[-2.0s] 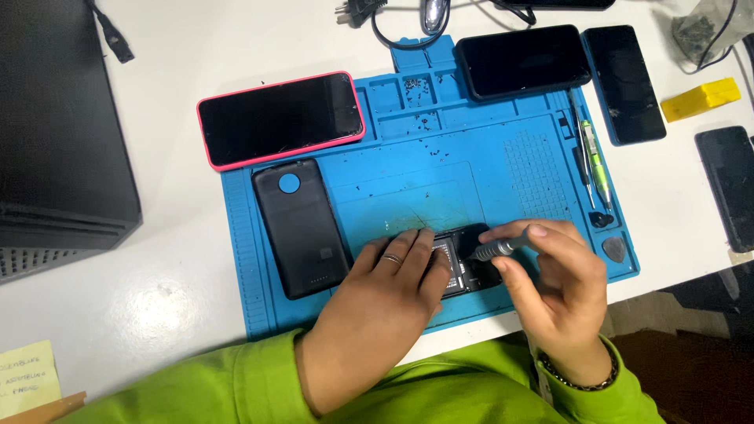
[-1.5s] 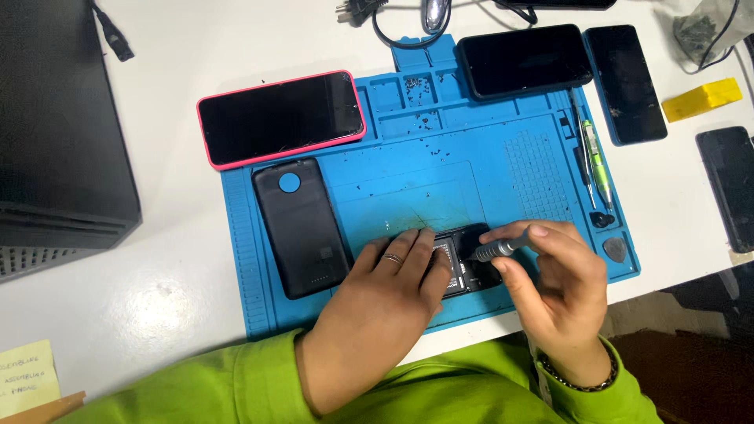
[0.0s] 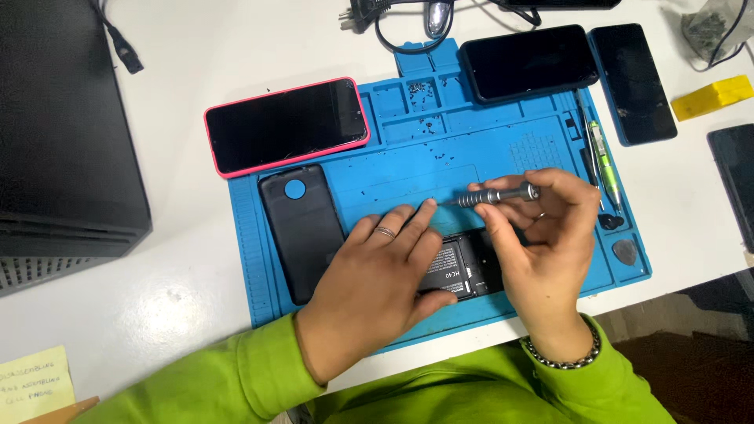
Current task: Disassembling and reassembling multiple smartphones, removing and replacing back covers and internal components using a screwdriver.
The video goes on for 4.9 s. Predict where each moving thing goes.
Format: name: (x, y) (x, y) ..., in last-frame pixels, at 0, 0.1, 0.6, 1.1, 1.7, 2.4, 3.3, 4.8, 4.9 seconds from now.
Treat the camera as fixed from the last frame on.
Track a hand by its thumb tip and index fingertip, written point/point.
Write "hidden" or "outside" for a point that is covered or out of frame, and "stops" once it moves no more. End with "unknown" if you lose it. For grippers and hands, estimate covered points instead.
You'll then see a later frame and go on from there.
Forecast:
silver precision screwdriver: (492, 196) (499, 195) (557, 198) (537, 261) (532, 273) (518, 276) (524, 273) (543, 287) (543, 287)
left hand: (454, 302)/(435, 237) (455, 303)/(434, 240) (447, 300)/(438, 243) (451, 311)/(457, 253) stops
right hand: (482, 209)/(534, 181) (487, 208)/(540, 180) (543, 212)/(611, 172) (532, 275)/(585, 235) (522, 289)/(569, 259) (508, 294)/(541, 259) (505, 307)/(562, 258) (528, 300)/(592, 280) (529, 301)/(595, 281)

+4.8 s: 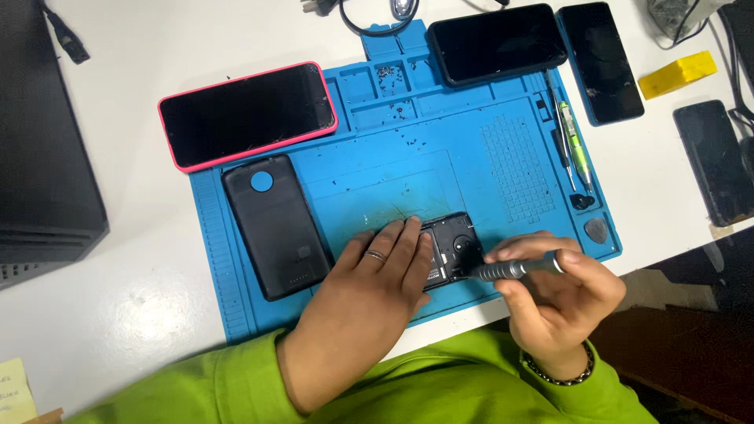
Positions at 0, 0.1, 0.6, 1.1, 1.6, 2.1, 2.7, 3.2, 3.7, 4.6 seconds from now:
silver precision screwdriver: (514, 269) (513, 269) (463, 198) (462, 207) (514, 199) (549, 219) (537, 229) stops
left hand: (424, 299)/(429, 239) (423, 301)/(429, 239) (423, 304)/(425, 238) (423, 285)/(413, 230) (424, 253)/(408, 226) (441, 286)/(455, 262) (428, 283)/(451, 265) stops
right hand: (500, 282)/(560, 259) (501, 283)/(563, 259) (453, 202)/(466, 190) (454, 212)/(466, 194) (503, 214)/(550, 171) (546, 225)/(596, 182) (528, 242)/(570, 201) (498, 250)/(552, 201) (508, 248)/(554, 206) (537, 237)/(559, 198)

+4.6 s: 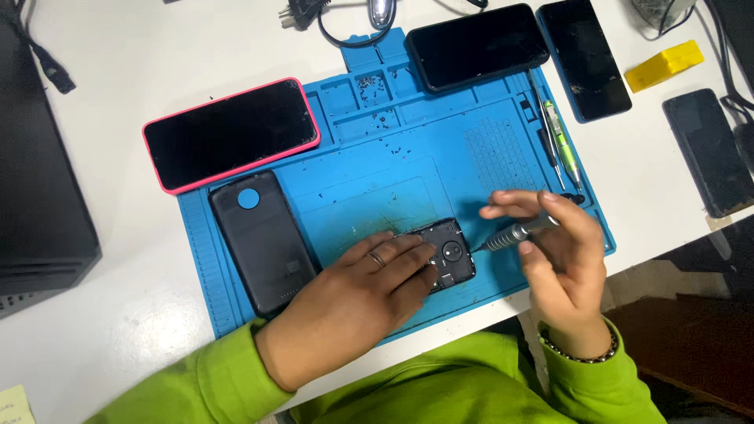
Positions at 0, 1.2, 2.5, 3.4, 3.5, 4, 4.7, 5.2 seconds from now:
right hand: (523, 241)/(539, 202) (513, 244)/(540, 195) (505, 252)/(543, 203) (510, 256)/(530, 225) (488, 267)/(534, 224) (498, 257)/(533, 223) (494, 267)/(532, 216) (505, 258)/(558, 216)

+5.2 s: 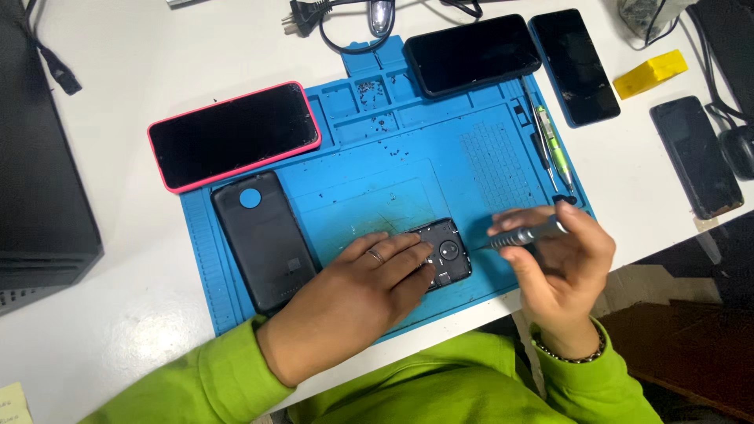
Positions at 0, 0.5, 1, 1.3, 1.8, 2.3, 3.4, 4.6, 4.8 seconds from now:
silver precision screwdriver: (524, 234) (514, 234) (507, 234) stops
right hand: (501, 254)/(552, 211) (497, 253)/(543, 207) (493, 259)/(529, 214) (507, 248)/(533, 205) (484, 275)/(525, 220) (482, 256)/(531, 209) (503, 252)/(534, 213) (482, 253)/(527, 206) (504, 248)/(531, 208)

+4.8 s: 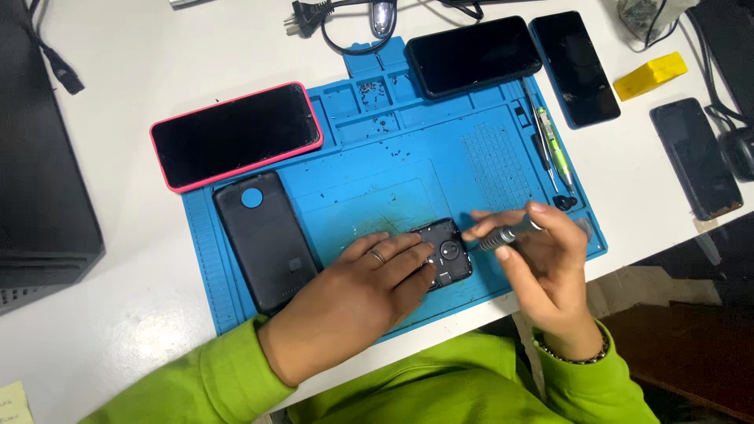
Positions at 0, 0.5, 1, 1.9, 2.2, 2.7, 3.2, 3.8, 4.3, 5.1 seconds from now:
silver precision screwdriver: (507, 234) (521, 235) (516, 249) (512, 252) (514, 251) (514, 254) (513, 253) (511, 253) (520, 246) (569, 224)
left hand: (411, 294)/(431, 272) (409, 289)/(431, 271) (411, 296)/(431, 271) (414, 294)/(432, 271) (414, 294)/(430, 271) (412, 294)/(432, 271) (411, 294)/(431, 272) (409, 295)/(432, 273) (411, 293)/(429, 271) (462, 276)/(458, 286)
right hand: (503, 248)/(531, 208) (501, 256)/(549, 208) (499, 268)/(540, 222) (498, 292)/(535, 235) (510, 271)/(536, 227) (497, 272)/(538, 231) (508, 269)/(540, 231) (482, 290)/(528, 234) (505, 268)/(555, 219) (539, 239)/(618, 191)

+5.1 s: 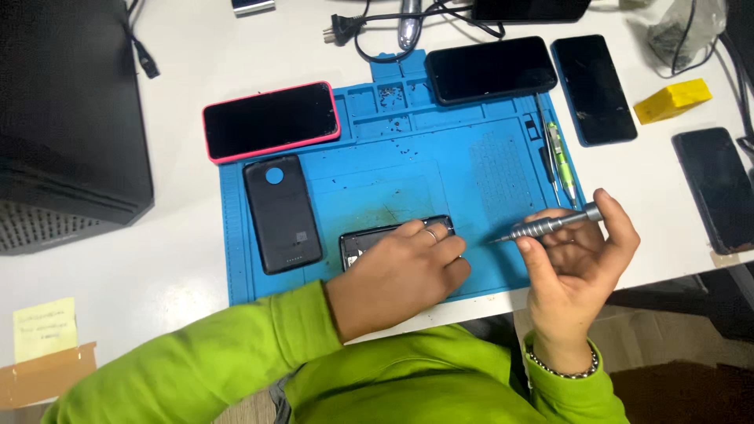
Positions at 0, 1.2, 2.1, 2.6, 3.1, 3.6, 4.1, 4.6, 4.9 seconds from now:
left hand: (447, 266)/(442, 274) (468, 258)/(454, 269) (472, 264)/(459, 269) (361, 194)/(366, 189) (370, 186)/(372, 188) (385, 181)/(380, 183) (383, 178)/(387, 167) (388, 174)/(400, 171) (390, 183)/(400, 171)

